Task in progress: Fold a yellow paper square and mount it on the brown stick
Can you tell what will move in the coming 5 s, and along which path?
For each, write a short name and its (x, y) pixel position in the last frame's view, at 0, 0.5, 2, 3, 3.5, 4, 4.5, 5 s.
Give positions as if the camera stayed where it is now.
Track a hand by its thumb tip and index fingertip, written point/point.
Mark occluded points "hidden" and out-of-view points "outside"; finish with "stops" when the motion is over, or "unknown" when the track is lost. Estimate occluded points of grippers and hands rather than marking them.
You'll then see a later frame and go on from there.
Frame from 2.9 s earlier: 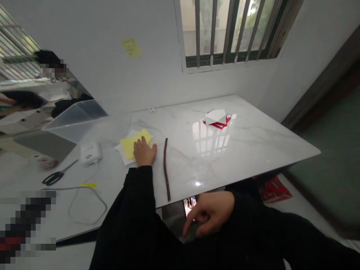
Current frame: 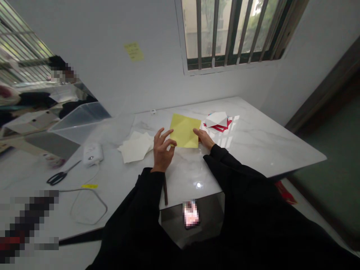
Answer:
yellow paper square: (185, 131) (181, 135) (180, 141) stops
left hand: (173, 144)/(175, 147) (171, 137)/(172, 135) (172, 140)/(172, 143) (174, 140)/(174, 148) (175, 140)/(176, 147) stops

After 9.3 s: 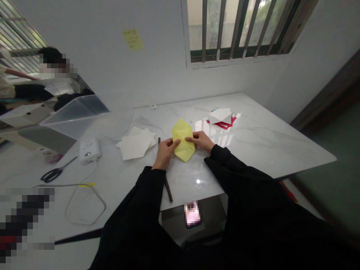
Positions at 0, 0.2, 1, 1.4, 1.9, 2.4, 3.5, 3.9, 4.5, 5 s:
yellow paper square: (183, 140) (183, 140) (184, 141) (185, 141) (188, 135) (187, 133) (182, 136) (181, 136) (179, 139) (181, 140)
left hand: (182, 139)/(181, 141) (182, 139)/(181, 141) (183, 140)/(181, 142) (184, 141)/(182, 143) (178, 143)/(178, 129) (188, 144)/(185, 142) (178, 137)/(168, 129) (179, 138)/(171, 131) (179, 139)/(172, 131) (182, 140)/(179, 135)

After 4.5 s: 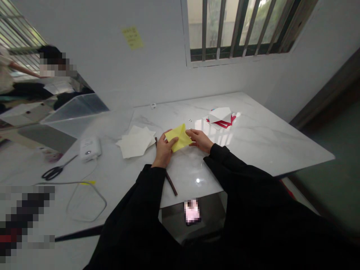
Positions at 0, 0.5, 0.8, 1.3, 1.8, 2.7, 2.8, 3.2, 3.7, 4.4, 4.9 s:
left hand: (179, 137)/(172, 130) (182, 138)/(179, 133) (182, 138)/(181, 138) (182, 139)/(181, 138) (182, 139)/(181, 138) (183, 138)/(183, 139) (184, 139)/(183, 139) (184, 139)/(182, 139) (186, 141)/(184, 140) (184, 140)/(183, 140) (177, 135)/(177, 134)
right hand: (184, 131)/(183, 135) (182, 138)/(182, 138) (183, 137)/(183, 137) (182, 138)/(183, 138) (182, 137)/(182, 138) (182, 137)/(183, 137) (182, 137)/(183, 138) (182, 138)/(183, 138) (185, 131)/(185, 136) (188, 129)/(186, 138) (182, 139)/(184, 146)

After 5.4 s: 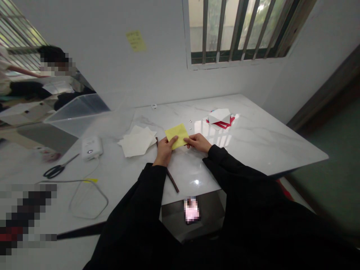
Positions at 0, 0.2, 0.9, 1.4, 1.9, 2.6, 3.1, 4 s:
right hand: (183, 139)/(186, 147) (183, 137)/(184, 147) (184, 139)/(183, 139) (184, 138)/(184, 138) (184, 138)/(183, 138) (184, 137)/(183, 137) (183, 138)/(184, 139) (185, 135)/(191, 146)

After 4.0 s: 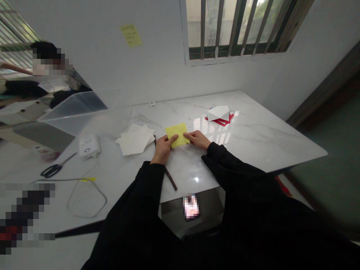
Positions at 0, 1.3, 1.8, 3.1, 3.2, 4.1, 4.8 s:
right hand: (183, 133)/(189, 144) (183, 135)/(184, 142) (175, 186)/(170, 189) (210, 235)/(207, 231) (216, 244)/(207, 239) (195, 126)/(196, 122) (190, 128)/(190, 128)

